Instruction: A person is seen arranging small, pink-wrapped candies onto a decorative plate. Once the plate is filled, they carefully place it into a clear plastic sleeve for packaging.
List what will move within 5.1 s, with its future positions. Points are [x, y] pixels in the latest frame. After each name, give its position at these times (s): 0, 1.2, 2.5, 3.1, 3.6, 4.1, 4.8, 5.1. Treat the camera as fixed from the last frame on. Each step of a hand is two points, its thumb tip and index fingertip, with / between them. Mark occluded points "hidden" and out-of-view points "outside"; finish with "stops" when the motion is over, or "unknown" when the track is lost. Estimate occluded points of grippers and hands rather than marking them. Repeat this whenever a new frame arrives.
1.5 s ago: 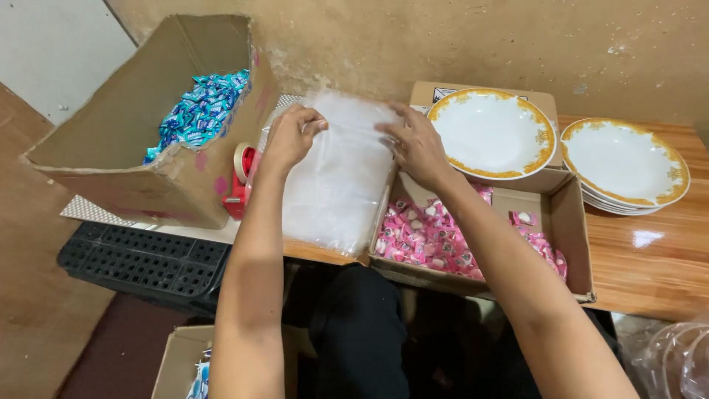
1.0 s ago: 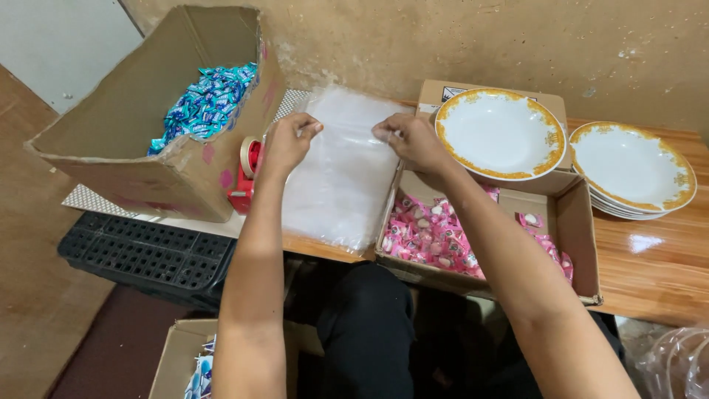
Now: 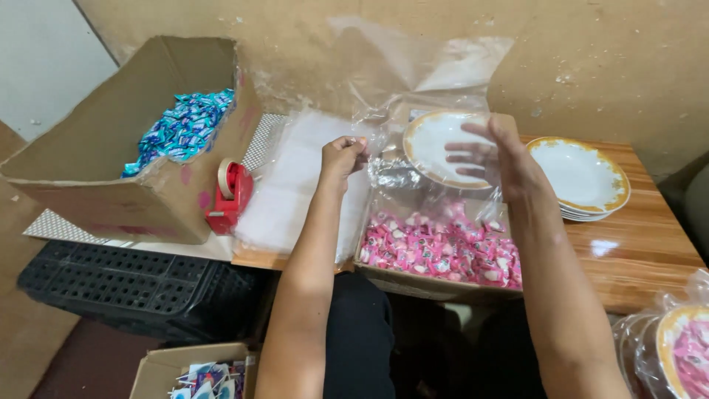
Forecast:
clear plastic sleeve: [427, 116] [461, 158] [458, 151] [453, 150] [456, 149] [458, 149] [455, 146] [447, 137]
white plate with gold rim: [454, 150] [454, 150] [454, 150] [454, 150] [454, 150] [454, 150] [462, 149] [489, 181]
left hand: [365, 142]/[364, 143] [426, 191]/[412, 156] [408, 174]/[402, 157] [388, 164]/[390, 159] [397, 163]/[397, 159] [401, 167]/[407, 173] [406, 158]/[407, 141] [399, 158]/[398, 140]
right hand: [494, 120]/[463, 128] [514, 172]/[531, 153] [520, 175]/[522, 165] [518, 168]/[525, 165] [527, 169]/[530, 164] [523, 166]/[529, 157] [492, 168]/[495, 172] [543, 185]/[558, 170]

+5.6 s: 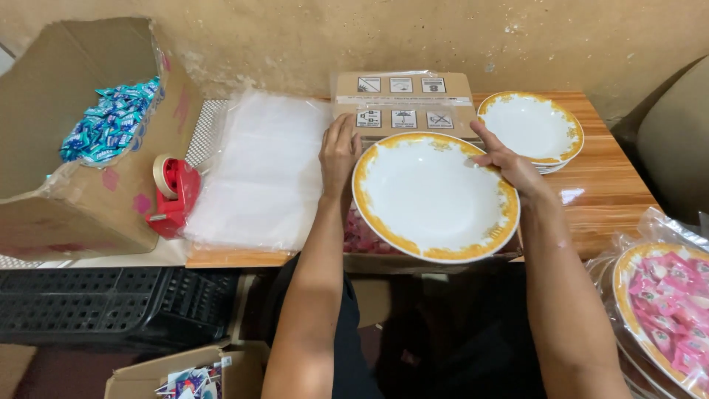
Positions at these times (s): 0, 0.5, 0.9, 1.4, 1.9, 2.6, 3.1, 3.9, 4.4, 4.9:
clear plastic sleeve: [399, 104] [397, 92] [401, 83] [397, 68] stops
white plate with gold rim: [435, 197] [420, 153] [422, 134] [412, 120] [408, 117] stops
pink-wrapped candy: hidden hidden hidden hidden hidden hidden hidden [439, 127] [420, 129] [406, 116]
left hand: [358, 136]/[354, 117] [360, 144]/[353, 123] [364, 133]/[356, 123] [358, 133]/[344, 113] [357, 128]/[338, 108] [379, 259]/[386, 205] [389, 196]/[382, 182] [389, 129]/[410, 110] [376, 134]/[378, 131] [371, 123]/[373, 102]
right hand: [483, 157]/[482, 123] [475, 142]/[474, 118] [472, 136]/[477, 121] [457, 130]/[471, 121] [450, 127]/[472, 122] [450, 264]/[434, 202] [428, 206]/[423, 187] [439, 134]/[434, 116] [420, 141]/[412, 142] [407, 141]/[400, 131]

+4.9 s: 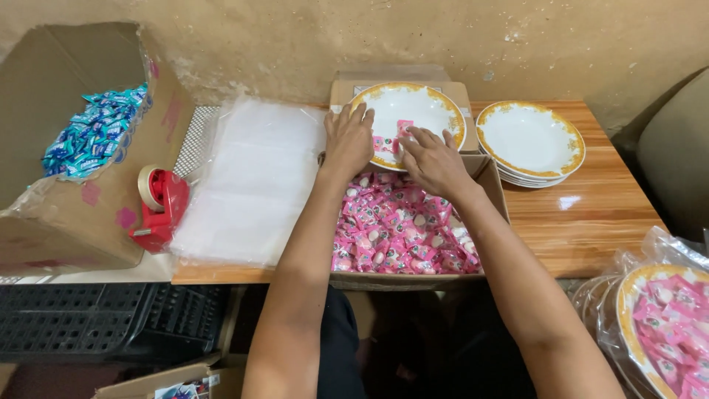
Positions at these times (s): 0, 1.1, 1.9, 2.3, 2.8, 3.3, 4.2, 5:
pink-wrapped candy: hidden hidden [443, 138] [419, 140] stops
left hand: [368, 133]/[370, 112] [355, 215]/[362, 199] [380, 153]/[393, 144] [345, 162]/[352, 154] [364, 216]/[375, 203] [354, 209]/[363, 198] [340, 151]/[341, 136] [344, 207]/[356, 205]
right hand: [405, 154]/[398, 142] [454, 218]/[449, 206] [446, 146]/[451, 126] [461, 166]/[452, 163] [434, 218]/[436, 206] [462, 222]/[473, 221] [458, 182]/[457, 174] [446, 214]/[440, 209]

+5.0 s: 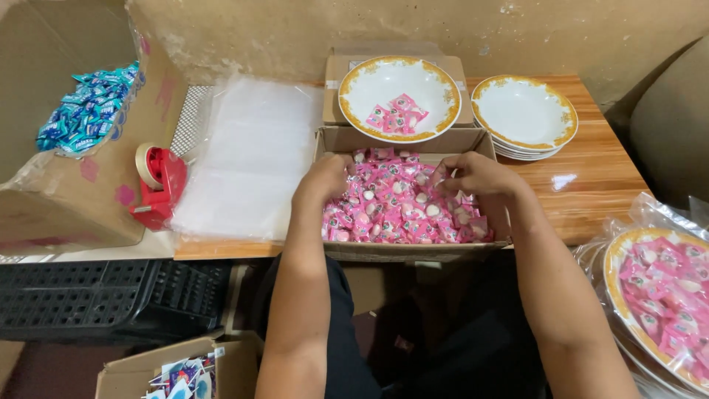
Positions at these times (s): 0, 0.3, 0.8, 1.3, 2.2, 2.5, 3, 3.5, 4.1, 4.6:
left hand: [340, 184]/[353, 182] [381, 128]/[388, 111] [361, 205]/[357, 177] [380, 215]/[382, 179] [357, 159]/[367, 154] [360, 131]/[369, 114] [372, 196]/[381, 180] [353, 179]/[359, 176] [342, 146]/[344, 142] [367, 188]/[370, 178]
right hand: [440, 188]/[434, 184] [437, 121]/[440, 102] [461, 189]/[458, 174] [420, 221]/[421, 185] [440, 149]/[433, 140] [442, 118]/[439, 98] [429, 200]/[419, 181] [438, 178]/[434, 171] [445, 141]/[443, 137] [423, 183]/[415, 175]

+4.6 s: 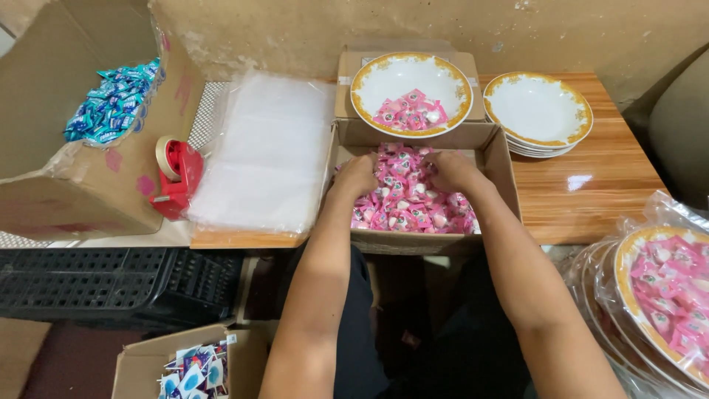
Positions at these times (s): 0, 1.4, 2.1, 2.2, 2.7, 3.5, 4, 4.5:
left hand: [376, 182]/[379, 172] [368, 99]/[370, 96] [368, 96]/[368, 91] [366, 99]/[366, 91] [378, 170]/[377, 163] [369, 187]/[373, 187] [377, 146]/[380, 144] [372, 165]/[376, 160]
right hand: [432, 177]/[424, 169] [382, 119]/[385, 110] [384, 114]/[379, 98] [393, 104]/[382, 91] [450, 165]/[444, 159] [450, 176]/[444, 169] [464, 150]/[453, 135] [442, 180]/[434, 169]

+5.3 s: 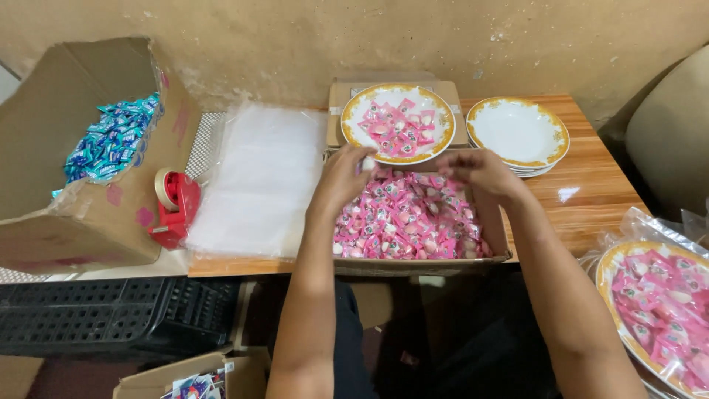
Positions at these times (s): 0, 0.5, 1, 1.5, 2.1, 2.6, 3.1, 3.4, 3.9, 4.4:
left hand: [370, 177]/[379, 157] [369, 165]/[369, 149] [365, 179]/[366, 175] [374, 213]/[380, 198] [365, 205]/[365, 198] [375, 132]/[370, 119] [380, 259]/[379, 214] [371, 197]/[370, 186] [362, 202]/[365, 199] [371, 139]/[378, 124]
right hand: [447, 177]/[436, 168] [387, 153]/[388, 143] [419, 137]/[408, 130] [435, 212]/[431, 200] [430, 209]/[431, 201] [438, 139]/[434, 114] [436, 264]/[422, 219] [426, 204]/[420, 183] [451, 200]/[452, 187] [432, 139]/[428, 114]

